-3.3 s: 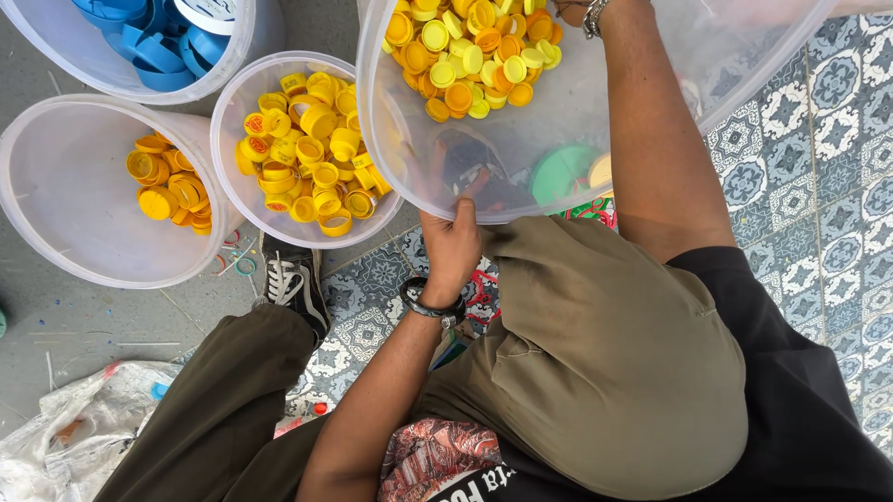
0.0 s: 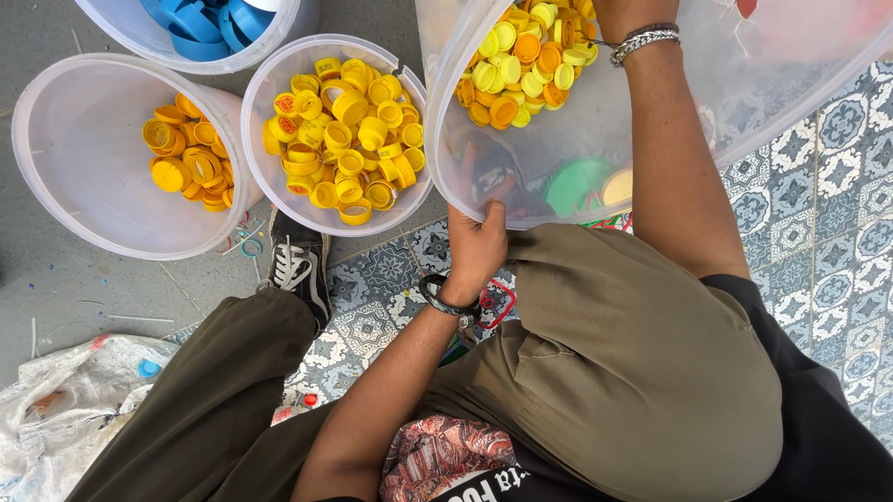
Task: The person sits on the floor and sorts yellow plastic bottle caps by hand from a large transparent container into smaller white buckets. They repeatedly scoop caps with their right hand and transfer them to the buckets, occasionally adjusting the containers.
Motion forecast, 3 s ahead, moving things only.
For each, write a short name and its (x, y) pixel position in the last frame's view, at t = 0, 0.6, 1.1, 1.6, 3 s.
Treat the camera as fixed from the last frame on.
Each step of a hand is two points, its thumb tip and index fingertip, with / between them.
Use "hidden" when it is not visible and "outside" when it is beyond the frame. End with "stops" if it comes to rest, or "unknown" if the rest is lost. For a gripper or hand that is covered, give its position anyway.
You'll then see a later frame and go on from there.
large transparent plastic container: (649, 84) (648, 76) (650, 77) (653, 78) (534, 105)
left hand: (498, 197)/(471, 144) (501, 198)/(475, 145) (501, 196)/(475, 145) (504, 200)/(475, 149) (513, 221)/(466, 156)

